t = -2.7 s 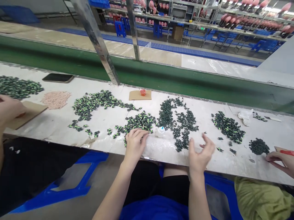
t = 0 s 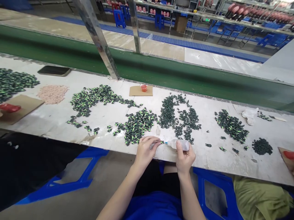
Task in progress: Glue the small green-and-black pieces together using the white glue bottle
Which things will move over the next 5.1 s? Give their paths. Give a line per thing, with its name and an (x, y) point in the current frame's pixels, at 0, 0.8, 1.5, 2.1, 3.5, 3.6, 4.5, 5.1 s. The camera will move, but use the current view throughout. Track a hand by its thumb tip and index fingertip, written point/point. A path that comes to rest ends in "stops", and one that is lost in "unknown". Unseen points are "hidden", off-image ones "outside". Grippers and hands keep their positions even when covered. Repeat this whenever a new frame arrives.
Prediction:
white glue bottle with blue tip: (180, 145) (173, 138) (166, 133) (166, 133) (166, 133) (166, 133) (166, 133) (175, 141)
small green-and-black piece: (162, 142) (161, 142) (159, 145) (170, 143) (169, 145) (169, 145) (195, 143) (215, 142)
small dark piece: hidden hidden (190, 139) (173, 144) (170, 145) (170, 145) (196, 143) (215, 142)
left hand: (159, 141)/(160, 142) (160, 143)/(161, 140) (158, 147)/(158, 146) (167, 145)/(171, 142) (168, 147)/(172, 144) (168, 147)/(173, 145) (146, 133)/(153, 131) (146, 131)/(153, 133)
right hand: (178, 141)/(178, 147) (167, 139)/(175, 134) (193, 139)/(190, 141) (176, 146)/(174, 142) (172, 149)/(173, 141) (171, 149)/(174, 142) (205, 143)/(208, 139) (166, 142)/(171, 137)

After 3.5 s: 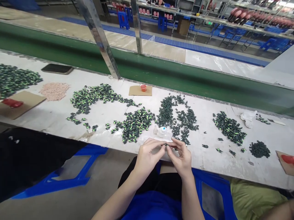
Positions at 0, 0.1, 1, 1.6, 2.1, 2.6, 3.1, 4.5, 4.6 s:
white glue bottle with blue tip: (163, 131) (163, 131) (163, 131) (171, 140) (188, 150) (187, 148) (180, 146) (187, 145) (180, 139)
small green-and-black piece: (166, 144) (166, 145) (192, 144) (211, 143) stops
small dark piece: (167, 144) (167, 145) (192, 144) (211, 143) stops
left hand: (164, 146)/(168, 143) (164, 146)/(169, 144) (143, 132)/(150, 130) (143, 129)/(151, 132) (161, 143)/(162, 145) (159, 143)/(161, 141) stops
right hand: (168, 148)/(169, 140) (167, 148)/(170, 141) (201, 143)/(204, 140) (163, 141)/(168, 137) (184, 152)/(185, 144) (186, 145)/(183, 144) (176, 143)/(177, 147) (183, 143)/(186, 142) (176, 142)/(183, 141)

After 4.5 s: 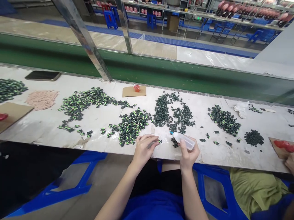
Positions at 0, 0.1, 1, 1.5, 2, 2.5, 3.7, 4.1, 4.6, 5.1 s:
white glue bottle with blue tip: (185, 141) (177, 135) (162, 130) stops
small green-and-black piece: (160, 141) (160, 142) (158, 148) (166, 145) (166, 145) (166, 148) (172, 149) (209, 144) hidden hidden
small dark piece: hidden hidden (185, 140) (171, 144) (168, 145) (167, 148) (173, 149) (209, 144) hidden hidden
left hand: (158, 141)/(159, 139) (159, 142)/(160, 139) (156, 149)/(157, 148) (162, 145)/(166, 143) (162, 145)/(166, 144) (162, 146)/(167, 148) (168, 149)/(173, 149) (182, 148)/(187, 144) (191, 147)/(194, 145) (195, 144)/(198, 143)
right hand: (181, 139)/(184, 138) (174, 139)/(181, 137) (184, 139)/(183, 141) (175, 146)/(167, 144) (169, 147)/(165, 145) (168, 149)/(163, 148) (172, 151)/(170, 151) (209, 147)/(207, 144) (205, 142)/(206, 138) (209, 137)/(206, 138)

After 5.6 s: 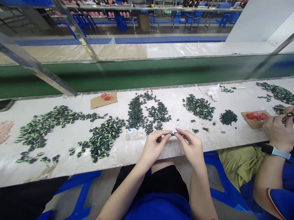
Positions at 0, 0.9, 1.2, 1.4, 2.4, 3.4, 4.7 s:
white glue bottle with blue tip: (133, 133) (133, 133) (133, 133) (133, 133) (133, 133) (142, 135) (151, 141)
small green-and-black piece: (173, 134) (161, 142) (158, 142) (157, 143) (170, 137) (191, 120) (191, 120)
small green-and-black piece: hidden hidden hidden hidden hidden (131, 129) (137, 142)
left hand: (170, 135)/(173, 133) (159, 141)/(163, 141) (156, 141)/(161, 141) (153, 142)/(159, 142) (149, 149)/(154, 139) (128, 132)/(130, 132) (138, 142)/(140, 139)
right hand: (177, 135)/(173, 131) (163, 141)/(163, 142) (161, 142)/(159, 142) (160, 144)/(157, 142) (169, 138)/(172, 135) (138, 139)/(144, 134) (149, 139)/(152, 140)

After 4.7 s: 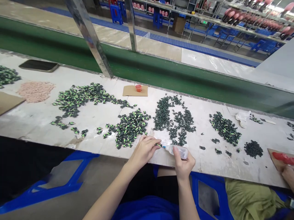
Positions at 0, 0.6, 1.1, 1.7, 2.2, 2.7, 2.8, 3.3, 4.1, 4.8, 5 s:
white glue bottle with blue tip: (178, 151) (179, 150) (199, 154) (196, 137) (199, 137) stops
small green-and-black piece: (158, 145) (158, 144) (159, 144) (159, 144) (160, 146) (163, 147) (164, 147) (165, 148) stops
small dark piece: hidden hidden hidden hidden hidden (177, 147) (178, 146) (173, 146) (172, 146) (170, 150) (170, 150)
left hand: (159, 145)/(162, 143) (160, 145)/(161, 143) (157, 144)/(161, 141) (156, 144)/(158, 145) (158, 144)/(160, 146) (161, 147)/(163, 147) (161, 148)/(164, 146) (164, 149)/(168, 147) (162, 149)/(167, 146) (162, 149)/(167, 148) (162, 150)/(167, 149)
right hand: (174, 147)/(174, 149) (175, 146)/(174, 148) (199, 151)/(200, 151) (190, 138)/(198, 136) (172, 152)/(171, 153) (179, 145)/(177, 146) (178, 145)/(178, 143) (180, 148)/(178, 139) (175, 150)/(172, 146) (170, 151)/(169, 150) (171, 151)/(169, 149)

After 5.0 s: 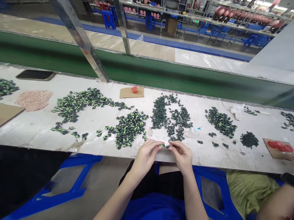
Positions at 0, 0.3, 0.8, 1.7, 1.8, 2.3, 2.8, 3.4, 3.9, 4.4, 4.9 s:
white glue bottle with blue tip: (195, 131) (195, 131) (195, 131) (195, 131) (195, 131) (195, 131) (195, 131) (195, 131) (195, 131) (193, 140) (183, 149)
small green-and-black piece: (163, 146) (162, 146) (163, 148) (165, 146) (165, 147) (163, 150) (163, 150) (169, 156) hidden hidden hidden
small dark piece: (168, 146) (170, 148) (165, 146) (165, 146) (166, 147) (164, 150) (164, 150) (170, 156) hidden hidden hidden
small green-and-black piece: hidden hidden hidden hidden hidden hidden hidden hidden (146, 139) (149, 142) (161, 147)
left hand: (160, 146)/(165, 145) (160, 146)/(165, 146) (163, 148)/(167, 147) (162, 147)/(167, 147) (162, 147)/(167, 147) (159, 147)/(166, 149) (159, 148)/(163, 149) (165, 154)/(171, 155) (141, 137)/(149, 137) (149, 140)/(151, 143) (158, 148)/(160, 146)
right hand: (169, 146)/(167, 145) (172, 144)/(170, 149) (167, 145)/(166, 150) (167, 148)/(163, 148) (167, 149)/(163, 148) (165, 151)/(163, 154) (164, 152)/(163, 153) (171, 157)/(170, 158) (189, 137)/(197, 133) (185, 142)/(193, 141) (184, 146)/(183, 149)

